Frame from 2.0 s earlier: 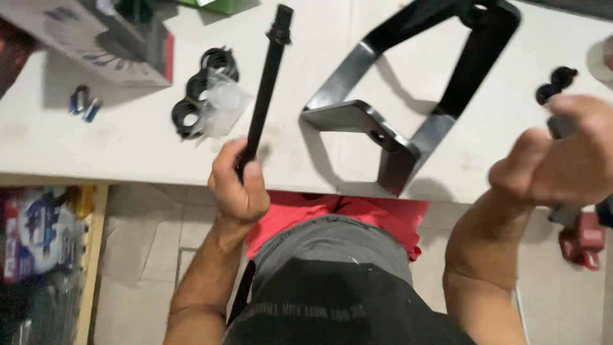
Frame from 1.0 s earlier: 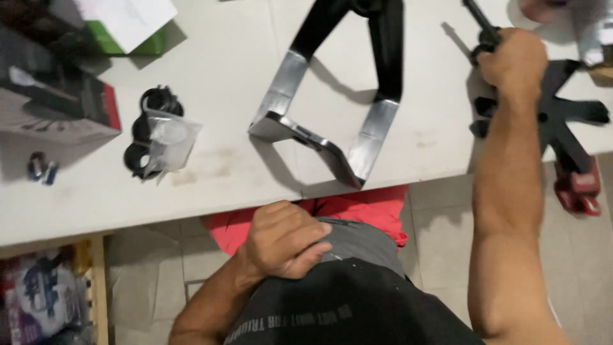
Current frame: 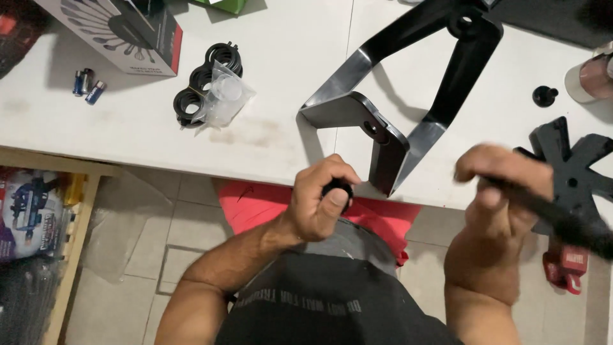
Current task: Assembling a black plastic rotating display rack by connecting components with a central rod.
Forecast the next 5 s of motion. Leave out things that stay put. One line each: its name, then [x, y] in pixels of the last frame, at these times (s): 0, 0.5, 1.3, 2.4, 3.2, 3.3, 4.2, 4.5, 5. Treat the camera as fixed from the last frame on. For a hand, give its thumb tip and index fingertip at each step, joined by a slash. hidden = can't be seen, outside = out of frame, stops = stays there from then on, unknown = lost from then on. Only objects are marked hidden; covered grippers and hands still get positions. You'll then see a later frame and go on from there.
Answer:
black plastic rod: [536, 205] [419, 102] [411, 96] [409, 85] [411, 86] [413, 85] [411, 89] [411, 88] [412, 82]
black C-shaped frame bracket: [360, 61] [360, 61] [361, 60] [368, 60] [372, 60] [376, 59] [379, 60] stops
black C-shaped frame bracket: [436, 123] [436, 123] [447, 106] [453, 110] [455, 118] [455, 122] [436, 145] stops
black round screw cap: [337, 193] [323, 154] [363, 138] [357, 118] [343, 121] [342, 119] [339, 115] [338, 114] [336, 109]
left hand: [343, 190]/[357, 182] [346, 174]/[330, 135] [395, 163]/[372, 116] [370, 131]/[354, 89] [364, 145]/[351, 85] [364, 142]/[333, 84] [357, 134]/[336, 91] [357, 134]/[332, 88] [355, 138]/[329, 84]
right hand: [488, 209]/[468, 167] [403, 107]/[400, 96] [397, 106]/[392, 98] [402, 89]/[382, 92] [401, 86]/[376, 87] [400, 84]/[377, 85] [376, 107]/[376, 89] [371, 111]/[382, 82] [370, 107]/[382, 86]

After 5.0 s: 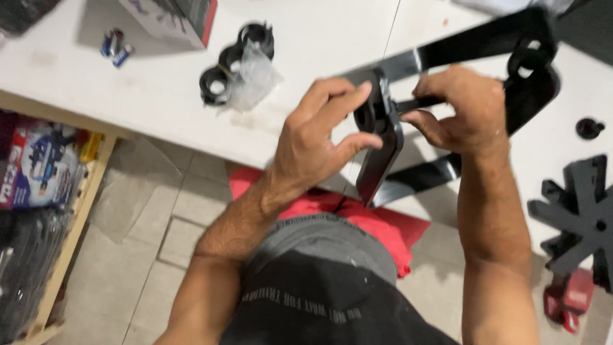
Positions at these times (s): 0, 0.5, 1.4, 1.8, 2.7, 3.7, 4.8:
black plastic rod: [452, 94] [449, 96] [438, 63] [433, 63] [435, 67] [441, 82] [435, 86]
black C-shaped frame bracket: [420, 59] [430, 52] [426, 31] [423, 28] [416, 26] [431, 32] [427, 31]
black C-shaped frame bracket: [462, 163] [470, 165] [461, 139] [462, 139] [465, 134] [473, 149] [475, 149]
black round screw cap: [366, 112] [367, 114] [354, 83] [349, 85] [357, 100] [356, 111] [352, 111]
left hand: [382, 146]/[365, 85] [384, 137]/[367, 85] [375, 109]/[355, 53] [367, 107]/[347, 51] [364, 118]/[366, 85] [359, 126]/[358, 105] [357, 126]/[354, 104]
right hand: [401, 115]/[418, 93] [403, 107]/[413, 95] [393, 79]/[401, 66] [387, 80]/[394, 65] [389, 90]/[396, 76] [388, 108]/[389, 97] [382, 112]/[392, 94]

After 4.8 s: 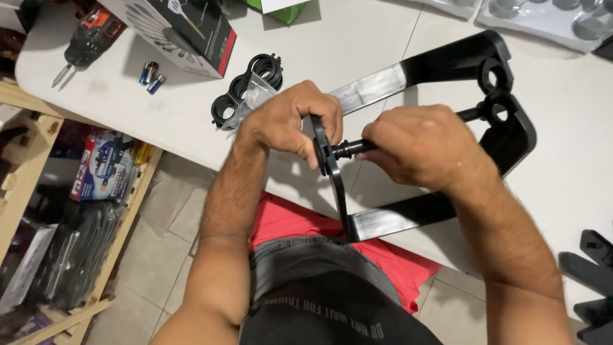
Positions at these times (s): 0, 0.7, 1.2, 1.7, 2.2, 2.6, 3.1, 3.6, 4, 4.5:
black plastic rod: [414, 130] [422, 130] [419, 138] [412, 142] [414, 129] [411, 131] [414, 127] [415, 132] [417, 89] [453, 99]
black C-shaped frame bracket: [400, 76] [394, 69] [394, 71] [400, 75] [399, 69] [397, 74] [394, 67] [388, 70] [376, 48] [409, 74]
black C-shaped frame bracket: [450, 203] [456, 212] [447, 216] [443, 219] [445, 221] [443, 221] [444, 219] [445, 221] [467, 173] [478, 137]
black round screw cap: [320, 155] [336, 169] [329, 166] [325, 163] [328, 156] [326, 157] [327, 156] [328, 160] [340, 144] [380, 161]
left hand: [321, 172]/[326, 146] [337, 183]/[337, 160] [331, 183]/[332, 158] [321, 180]/[326, 155] [327, 175]/[329, 150] [325, 171]/[328, 149] [326, 172]/[327, 149] [327, 175]/[328, 151] [340, 156]/[347, 126] [383, 172]/[380, 134]
right hand: [358, 154]/[368, 136] [356, 145]/[367, 138] [362, 159]/[380, 150] [356, 161]/[390, 157] [353, 157]/[378, 136] [352, 150]/[379, 138] [350, 155]/[374, 136] [349, 160]/[377, 144] [399, 186]/[411, 146] [390, 184]/[398, 184]

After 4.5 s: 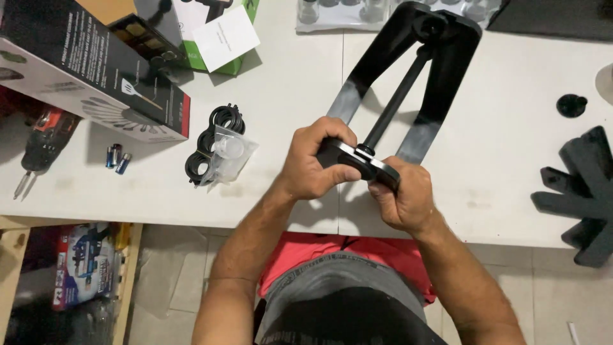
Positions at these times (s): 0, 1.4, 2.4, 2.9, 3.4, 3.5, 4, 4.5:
left hand: [362, 175]/[349, 145] [411, 241]/[415, 220] [373, 256]/[385, 241] [355, 252]/[366, 241] [339, 242]/[349, 231] [381, 245]/[391, 233] [366, 256]/[373, 242] [390, 290]/[402, 284]
right hand: [371, 185]/[378, 183] [451, 156]/[461, 155] [443, 161]/[454, 159] [438, 162]/[448, 161] [439, 160]/[449, 159] [439, 160]/[448, 159] [446, 160]/[456, 159] [459, 149]/[460, 156]

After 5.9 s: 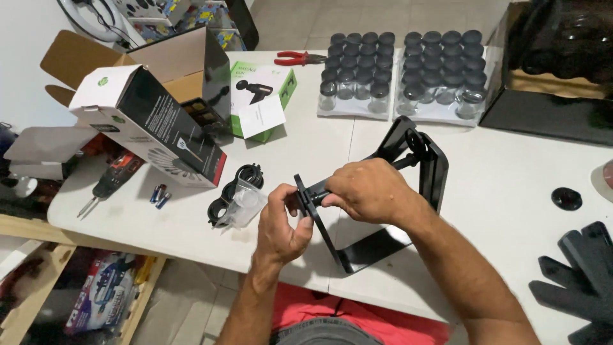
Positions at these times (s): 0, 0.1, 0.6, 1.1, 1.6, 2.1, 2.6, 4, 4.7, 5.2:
black C-shaped frame bracket: [375, 158] [374, 158] [370, 156] [369, 156] [370, 156] [365, 158] [366, 159] [366, 160] [364, 160] [349, 156]
left hand: [309, 220]/[294, 191] [310, 220]/[294, 191] [304, 215]/[297, 197] [285, 200]/[297, 217] [297, 203]/[297, 199] [301, 207]/[294, 196] [309, 213]/[295, 193] [291, 214]/[284, 198] [299, 221]/[291, 201] [296, 201]/[297, 190]
right hand: [319, 202]/[343, 196] [320, 204]/[341, 196] [315, 206]/[335, 192] [315, 206]/[331, 188] [316, 202]/[330, 187] [317, 200]/[328, 186] [322, 201]/[335, 190] [331, 198]/[338, 188] [324, 203]/[321, 191] [332, 203]/[333, 196]

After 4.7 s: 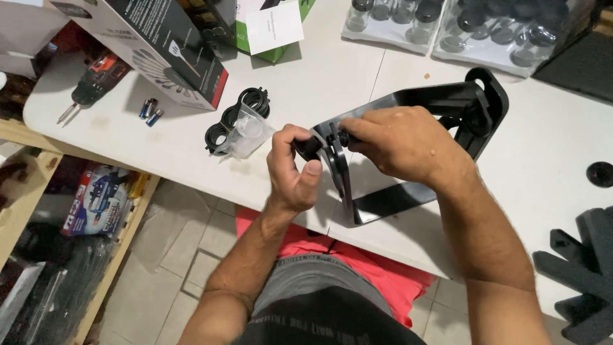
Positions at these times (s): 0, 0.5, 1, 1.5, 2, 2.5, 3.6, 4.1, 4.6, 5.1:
black plastic rod: [402, 129] [394, 126] [402, 125] [412, 117] [469, 132] outside [584, 311] [545, 273] [512, 190] [439, 187]
black C-shaped frame bracket: [400, 99] [382, 92] [354, 100] [323, 97] [324, 86] [343, 90] [319, 92] [319, 92] [322, 78] [340, 75]
black C-shaped frame bracket: [429, 190] [423, 189] [424, 191] [482, 175] [476, 166] [480, 153] [480, 153] [480, 153] [477, 156] [456, 125]
black round screw cap: [306, 148] [312, 131] [310, 137] [352, 171] [339, 162] [332, 149] [325, 243] [310, 193] [316, 163] [324, 130]
black six-armed star plate: [594, 273] [594, 273] [594, 273] [594, 273] [594, 273] outside [552, 271] [489, 229] [466, 126] [379, 153]
left hand: [318, 163]/[309, 138] [318, 139]/[318, 125] [320, 146]/[311, 132] [367, 184]/[353, 161] [356, 172]/[344, 160] [347, 165]/[328, 146] [339, 237]/[349, 250] [327, 193]/[335, 171] [352, 178]/[353, 164] [347, 138]/[345, 120]
right hand: [347, 145]/[345, 130] [353, 145]/[355, 138] [361, 118]/[366, 98] [379, 113]/[387, 93] [427, 117]/[432, 85] [612, 306]/outside [517, 308]/[584, 343] [467, 266]/[524, 291] [472, 173]/[504, 177] [385, 177]/[413, 184]

